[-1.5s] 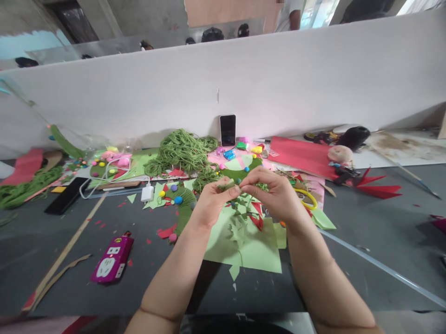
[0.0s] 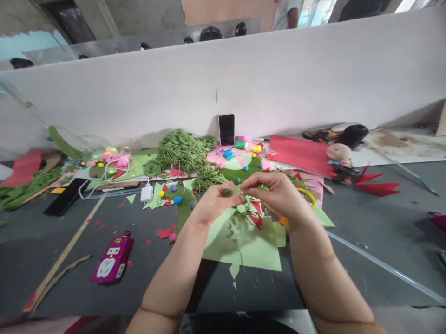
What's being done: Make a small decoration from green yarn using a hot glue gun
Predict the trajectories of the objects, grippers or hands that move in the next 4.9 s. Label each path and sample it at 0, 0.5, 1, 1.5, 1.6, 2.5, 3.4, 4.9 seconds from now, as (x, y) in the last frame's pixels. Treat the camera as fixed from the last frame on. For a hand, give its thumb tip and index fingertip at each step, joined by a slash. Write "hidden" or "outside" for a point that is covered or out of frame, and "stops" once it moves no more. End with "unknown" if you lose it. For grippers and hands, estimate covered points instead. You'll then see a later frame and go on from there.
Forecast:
small green yarn piece: (229, 191) (228, 187) (216, 181) (215, 183) (217, 183) (224, 186) (222, 185) (220, 182)
left hand: (248, 198)/(241, 202) (244, 188)/(234, 195) (231, 179)/(228, 185) (230, 177)/(227, 184) (230, 178)/(227, 184) (231, 186)/(233, 181) (233, 180)/(234, 184) (231, 178)/(228, 181)
right hand: (245, 190)/(241, 190) (247, 186)/(240, 184) (241, 192)/(225, 185) (237, 195)/(225, 193) (241, 186)/(235, 181) (237, 181)/(243, 194) (235, 183)/(240, 193) (234, 183)/(232, 183)

